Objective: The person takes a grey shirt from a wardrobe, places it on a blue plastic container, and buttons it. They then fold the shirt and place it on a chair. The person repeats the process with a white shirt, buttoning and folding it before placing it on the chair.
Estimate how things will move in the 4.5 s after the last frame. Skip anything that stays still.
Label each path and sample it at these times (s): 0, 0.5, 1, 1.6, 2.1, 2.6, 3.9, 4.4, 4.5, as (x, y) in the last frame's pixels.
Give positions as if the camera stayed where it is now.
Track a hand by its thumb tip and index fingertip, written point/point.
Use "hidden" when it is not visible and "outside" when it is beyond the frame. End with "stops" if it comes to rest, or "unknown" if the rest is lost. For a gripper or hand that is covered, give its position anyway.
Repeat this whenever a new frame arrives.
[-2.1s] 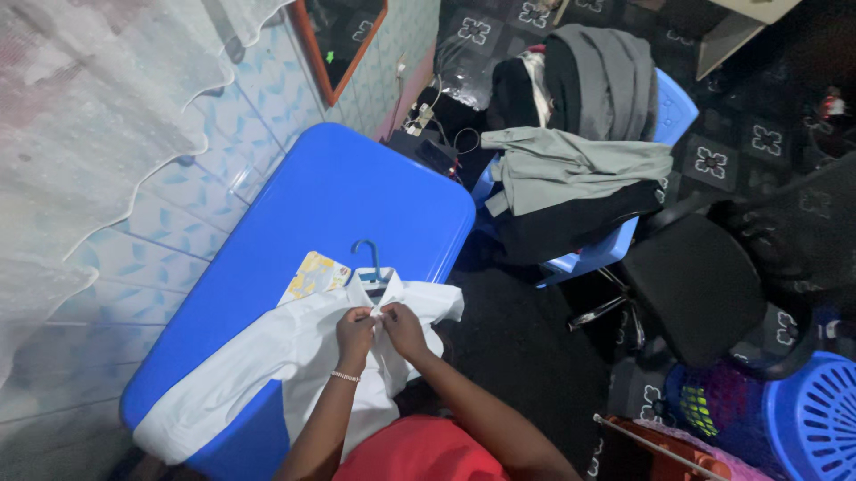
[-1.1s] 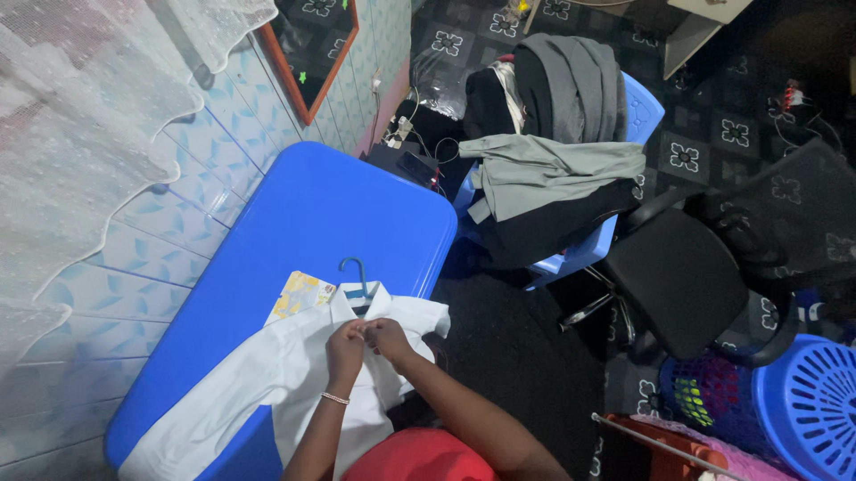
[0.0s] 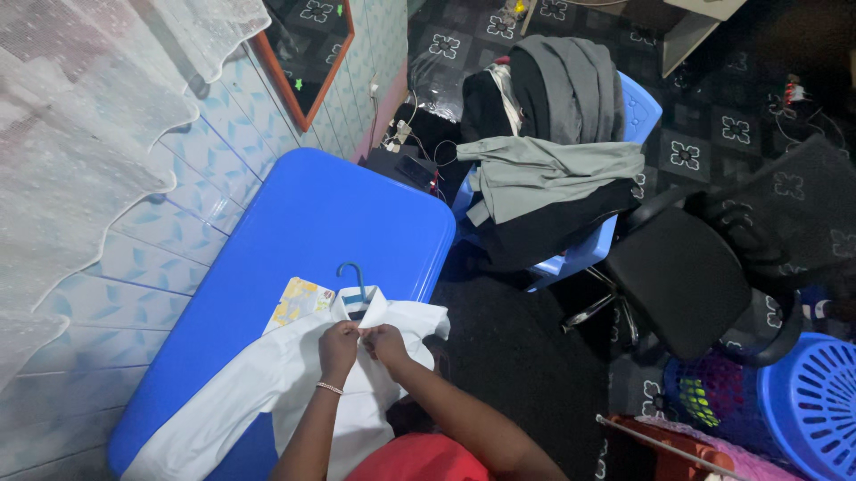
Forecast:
white long-sleeved shirt: (308, 377) (308, 381) (307, 380) (305, 382) (309, 371) (331, 368) (324, 357) (328, 350) (325, 349)
teal plastic hanger: (358, 302) (358, 302) (358, 302) (358, 302) (358, 302) (358, 302) (358, 302) (326, 278) (324, 279)
left hand: (356, 330)/(358, 328) (358, 331)/(359, 328) (359, 333)/(361, 327) (363, 336)/(362, 336) (360, 350)/(344, 325) (337, 333)/(314, 305) (323, 321)/(299, 288) stops
right hand: (367, 333)/(365, 338) (364, 332)/(369, 342) (363, 330)/(366, 340) (369, 326)/(366, 339) (392, 312)/(388, 309) (367, 286)/(364, 285) (401, 298)/(400, 278) (388, 284)/(386, 277) (385, 285)/(385, 277)

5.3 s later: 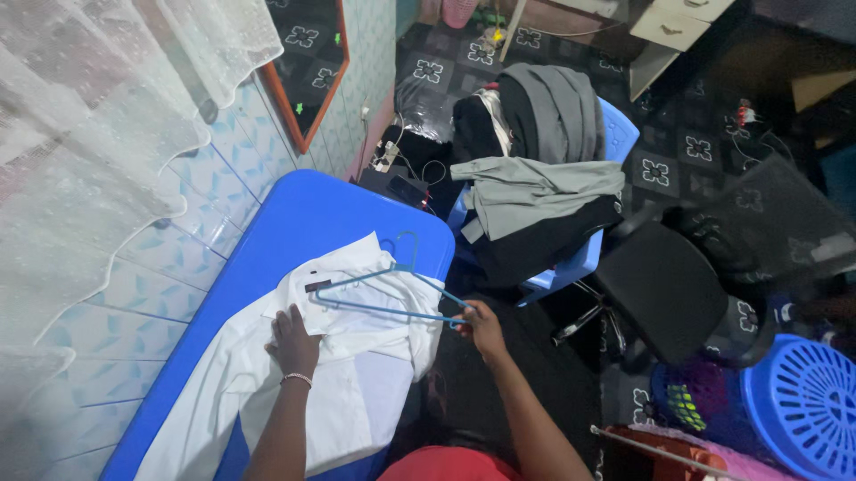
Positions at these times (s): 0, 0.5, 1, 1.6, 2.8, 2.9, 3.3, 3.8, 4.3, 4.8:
white long-sleeved shirt: (328, 361) (323, 364) (313, 376) (315, 389) (416, 418) (433, 425) (506, 463) outside outside outside
teal plastic hanger: (392, 287) (427, 273) (354, 241) (328, 227) stops
left hand: (323, 335)/(292, 305) (313, 346)/(305, 331) (304, 382)/(302, 374) (304, 388)/(300, 380) (382, 362)/(377, 357) (400, 367)/(397, 361) (499, 418)/(489, 417) outside/(608, 467) outside outside
right hand: (468, 307)/(461, 306) (486, 310)/(480, 306) (412, 259)/(409, 256) (360, 303)/(369, 283) (506, 383)/(507, 377) (526, 392)/(526, 388) (580, 437)/(586, 445) outside outside outside

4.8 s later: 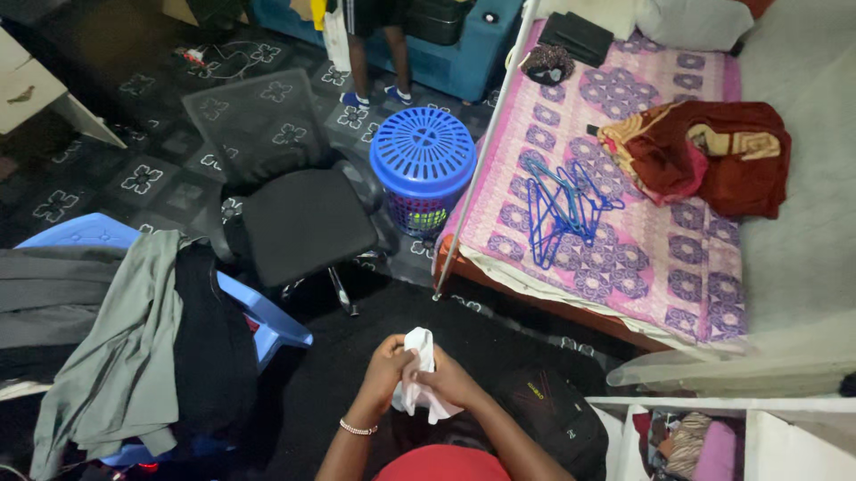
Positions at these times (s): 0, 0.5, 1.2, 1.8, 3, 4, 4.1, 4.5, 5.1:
white long-sleeved shirt: (419, 378) (370, 353) (268, 314) (160, 288) (102, 296) (99, 303) stops
left hand: (414, 353)/(418, 345) (351, 357)/(358, 336) (290, 329)/(297, 305) (157, 371)/(145, 365) (109, 325)/(89, 323) outside outside outside outside
right hand: (417, 376)/(414, 350) (362, 330)/(354, 319) (213, 256)/(210, 260) (156, 173)/(147, 178) (213, 247)/(212, 248) (173, 388)/(171, 394) (165, 415)/(163, 421) outside outside

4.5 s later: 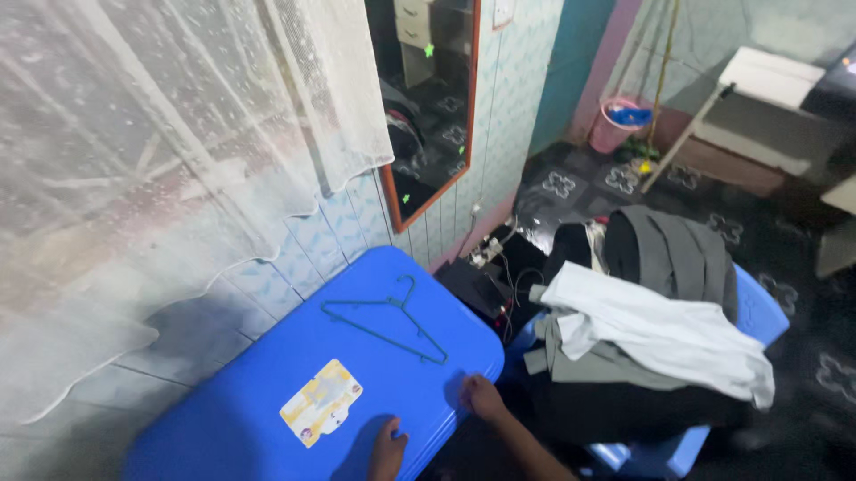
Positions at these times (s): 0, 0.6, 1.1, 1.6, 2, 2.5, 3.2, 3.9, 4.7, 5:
teal plastic hanger: (391, 321) (393, 339) (497, 384) outside outside outside outside outside outside hidden
left hand: (411, 427)/(401, 408) (400, 392)/(395, 379) (477, 435)/(481, 430) outside outside outside outside outside outside outside
right hand: (458, 375)/(455, 377) (433, 388)/(442, 379) (470, 456)/(472, 453) unknown

